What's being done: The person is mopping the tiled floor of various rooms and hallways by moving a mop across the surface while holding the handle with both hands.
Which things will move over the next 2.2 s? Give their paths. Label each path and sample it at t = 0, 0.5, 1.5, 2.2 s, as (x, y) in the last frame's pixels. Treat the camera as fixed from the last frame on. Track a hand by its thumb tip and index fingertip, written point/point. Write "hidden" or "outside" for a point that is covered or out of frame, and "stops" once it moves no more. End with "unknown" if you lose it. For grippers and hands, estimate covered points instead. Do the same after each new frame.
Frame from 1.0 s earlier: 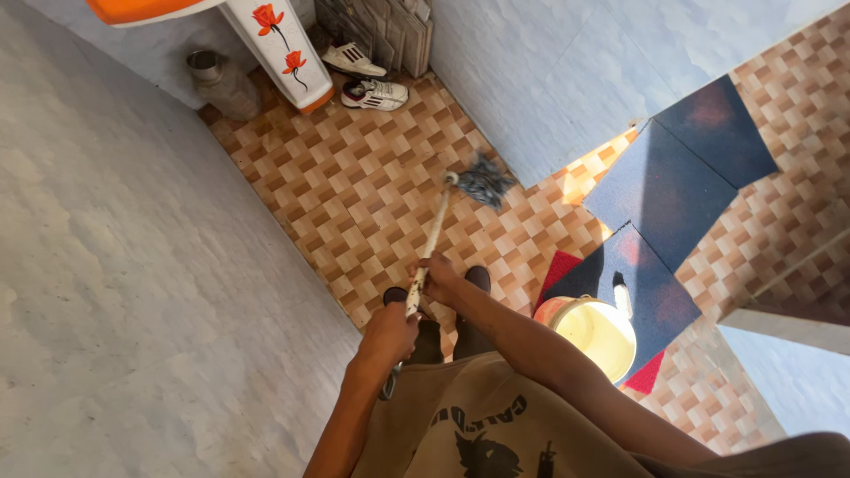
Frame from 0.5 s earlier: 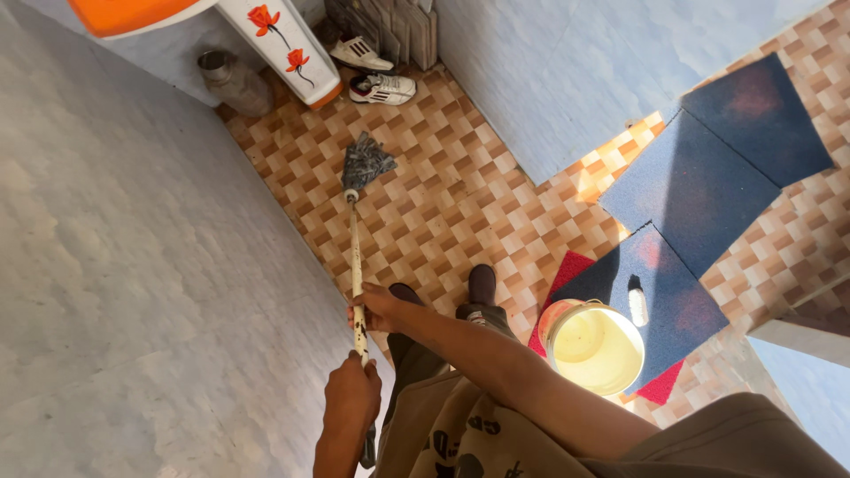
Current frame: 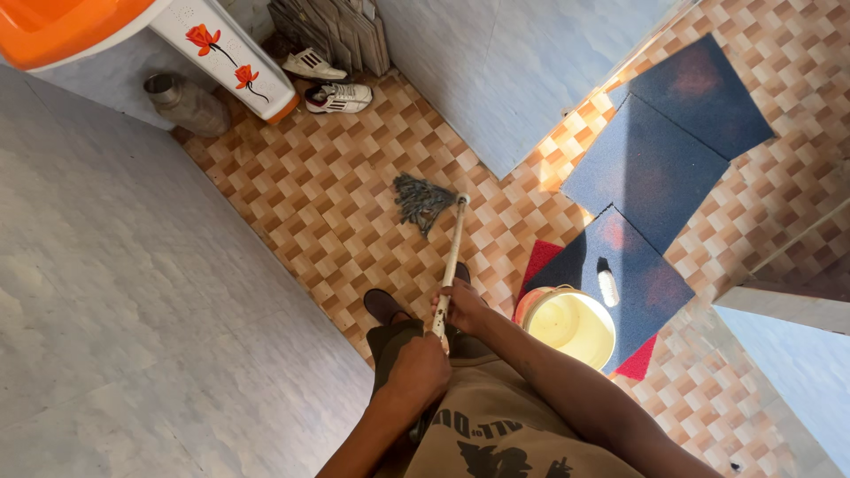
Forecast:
string mop with white handle: (454, 248) (487, 259) (250, 329) (172, 225)
left hand: (443, 351)/(434, 353) (438, 360)/(439, 368) (305, 431)/(309, 433) (232, 271)/(237, 271)
right hand: (441, 290)/(441, 285) (458, 298)/(466, 289) (287, 385)/(301, 351) (230, 251)/(240, 251)

